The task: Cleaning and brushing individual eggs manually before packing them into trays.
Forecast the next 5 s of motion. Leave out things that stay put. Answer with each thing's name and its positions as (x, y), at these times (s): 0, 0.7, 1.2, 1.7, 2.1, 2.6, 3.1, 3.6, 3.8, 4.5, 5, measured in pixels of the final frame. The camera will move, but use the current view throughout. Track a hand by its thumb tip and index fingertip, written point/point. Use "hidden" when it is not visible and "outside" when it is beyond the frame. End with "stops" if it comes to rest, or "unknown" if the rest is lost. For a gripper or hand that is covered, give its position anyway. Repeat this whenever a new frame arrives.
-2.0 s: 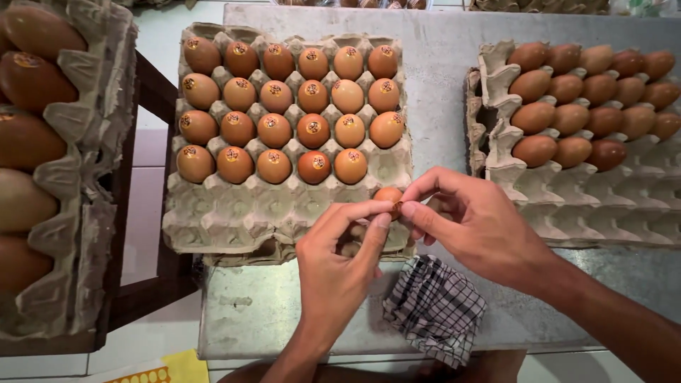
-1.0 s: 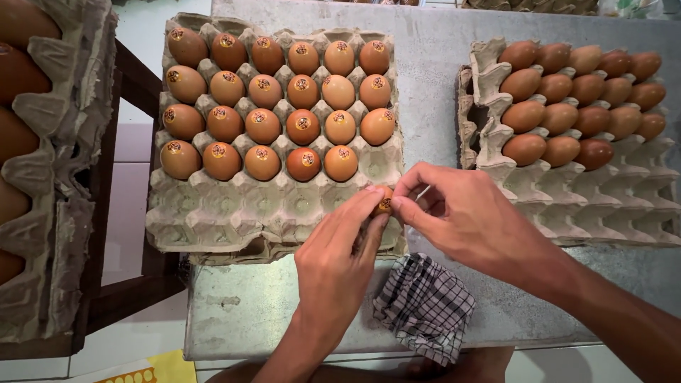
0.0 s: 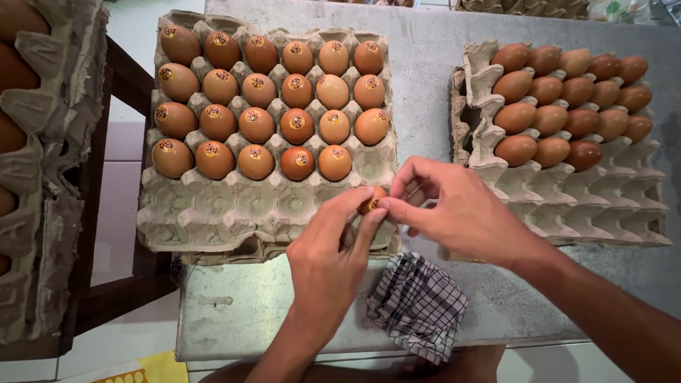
brown egg with sticker: (372, 201) (373, 203) (371, 202) (370, 200) (370, 201) (371, 204) (370, 198) (366, 204) (368, 204) (371, 205) (390, 214)
left hand: (378, 211)/(367, 190) (371, 220)/(371, 184) (376, 221)/(369, 185) (375, 219)/(367, 184) (373, 218)/(365, 184) (373, 219)/(365, 185) (374, 215)/(366, 181) (373, 218)/(358, 181) (372, 219)/(355, 182) (376, 222)/(355, 179) (394, 240)/(368, 202)
right hand: (389, 212)/(397, 208) (388, 197)/(393, 204) (387, 198)/(394, 204) (395, 189)/(395, 202) (395, 208)/(394, 206) (399, 189)/(396, 208) (394, 191)/(396, 205) (380, 199)/(408, 207) (378, 191)/(414, 210) (384, 177)/(405, 215) (433, 264)/(430, 233)

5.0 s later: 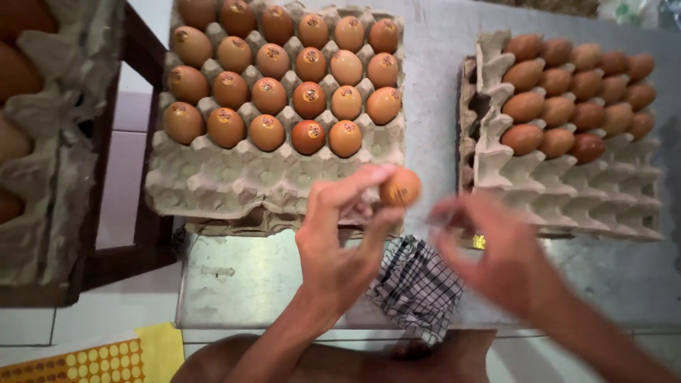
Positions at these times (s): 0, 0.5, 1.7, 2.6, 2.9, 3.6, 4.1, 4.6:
brown egg with sticker: (399, 188) (461, 260) (527, 318) (520, 311) (514, 308) (508, 305) (521, 305) (515, 302)
checkered cloth: (417, 287) (432, 318) (574, 330) (585, 339) (555, 323) (557, 318) (563, 314) (552, 313)
left hand: (400, 214)/(379, 174) (443, 272)/(456, 215) (533, 355)/(543, 307) (519, 343)/(512, 300) (498, 327)/(505, 300) (518, 340)/(514, 297) (518, 330)/(530, 301) (513, 329)/(531, 287)
right hand: (434, 246)/(432, 215) (419, 343)/(412, 292) (560, 330)/(534, 247) (603, 350)/(542, 242) (551, 314)/(514, 250) (560, 294)/(512, 244) (557, 305)/(523, 240) (563, 286)/(511, 270)

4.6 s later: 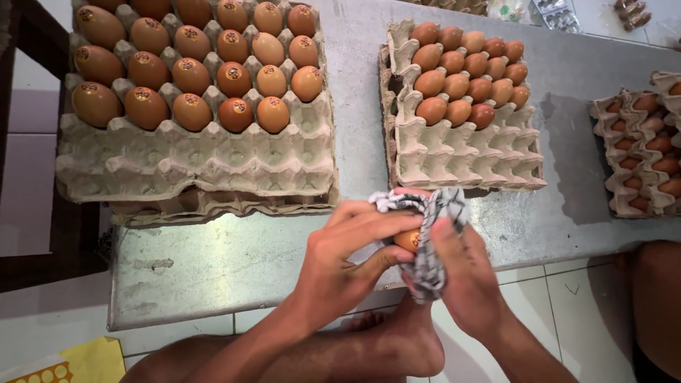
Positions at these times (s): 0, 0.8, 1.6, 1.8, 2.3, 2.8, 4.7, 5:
brown egg with sticker: (411, 238) (421, 260) (356, 333) (356, 339) (350, 354) (351, 363) (349, 324) (347, 334)
checkered cloth: (431, 234) (435, 241) (367, 301) (367, 304) (360, 322) (352, 316) (358, 314) (355, 324)
left hand: (411, 260)/(417, 220) (408, 293)/(411, 253) (367, 368)/(349, 329) (365, 376)/(351, 334) outside/(348, 350) outside/(354, 365) (206, 7)/(213, 9) (292, 281)/(294, 241)
right hand: (444, 217)/(409, 215) (457, 219)/(424, 250) (353, 334)/(384, 289) (385, 286)/(359, 305) (380, 318)/(348, 317) (356, 333)/(345, 318) (364, 301)/(346, 291) (361, 311)/(345, 297)

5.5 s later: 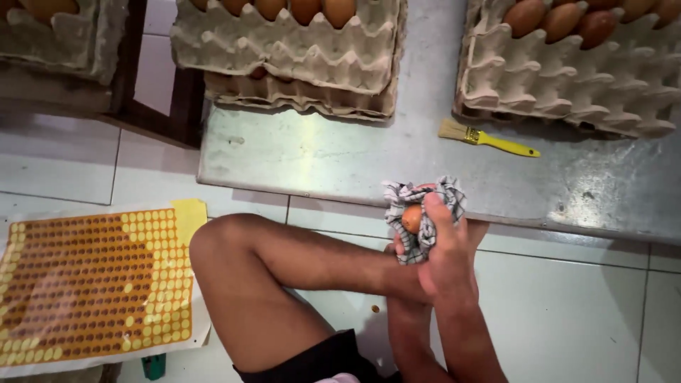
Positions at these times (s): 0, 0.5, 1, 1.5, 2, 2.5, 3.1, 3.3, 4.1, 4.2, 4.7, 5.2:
brown egg with sticker: (413, 218) (415, 158) (408, 153) (402, 149) (399, 138) (399, 144) (399, 150) (402, 150) (399, 153) stops
checkered cloth: (424, 213) (431, 150) (413, 128) (425, 139) (431, 127) (418, 134) (418, 137) (434, 136) (410, 139) (420, 140) (408, 140) (426, 140)
left hand: (416, 363)/(432, 309) (415, 171)/(420, 144) (399, 159)/(398, 132) (399, 160)/(398, 130) (400, 153)/(396, 122) (402, 165)/(403, 137) (403, 160)/(399, 134) (404, 162)/(400, 135) (398, 166)/(397, 142) stops
right hand: (435, 191)/(419, 190) (453, 130)/(423, 143) (423, 110)/(407, 137) (450, 125)/(421, 138) (433, 119)/(423, 139) (420, 123)/(414, 144) (419, 124)/(413, 140) (441, 128)/(421, 155) (413, 133)/(409, 146) (429, 130)/(413, 145) (406, 134)/(406, 150) (433, 133)/(415, 149)

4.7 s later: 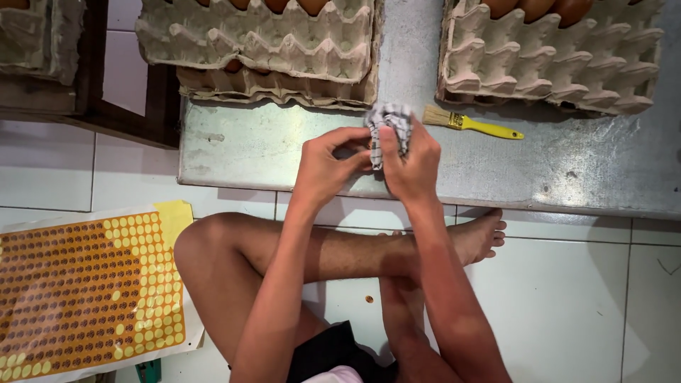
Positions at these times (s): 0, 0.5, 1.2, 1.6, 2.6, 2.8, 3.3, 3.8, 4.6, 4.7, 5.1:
checkered cloth: (388, 129) (407, 127) (389, 134) (408, 130) (409, 125) (404, 135) (390, 134) (400, 129) (385, 133) (393, 128) (402, 128)
right hand: (386, 122)/(388, 139) (413, 120)/(398, 137) (393, 125)/(388, 143) (412, 122)/(403, 140) (418, 120)/(398, 140) (415, 123)/(401, 143) (394, 126)/(390, 139) (407, 122)/(394, 146) (379, 126)/(381, 140) (395, 121)/(387, 138) (409, 118)/(393, 136)

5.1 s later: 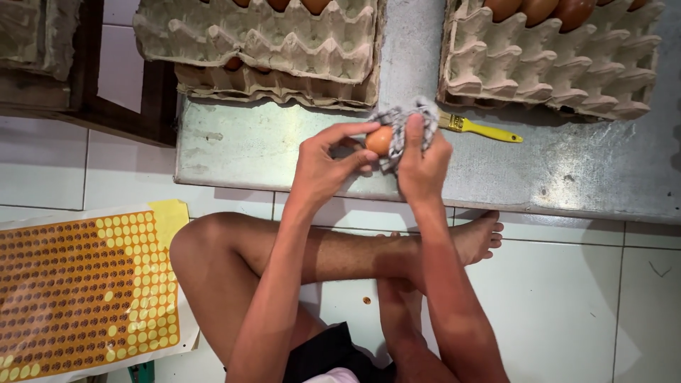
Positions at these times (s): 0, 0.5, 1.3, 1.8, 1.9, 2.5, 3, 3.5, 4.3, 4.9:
checkered cloth: (405, 130) (389, 132) (399, 128) (405, 129) (394, 131) (396, 126) (410, 127) (398, 128) (403, 133) (397, 125)
right hand: (413, 120)/(396, 138) (391, 125)/(390, 138) (405, 120)/(393, 143) (407, 126)/(396, 144) (400, 126)/(390, 147) (394, 127)/(397, 141) (417, 119)/(404, 138) (399, 125)/(396, 143) (417, 119)/(404, 141) (413, 123)/(398, 147)

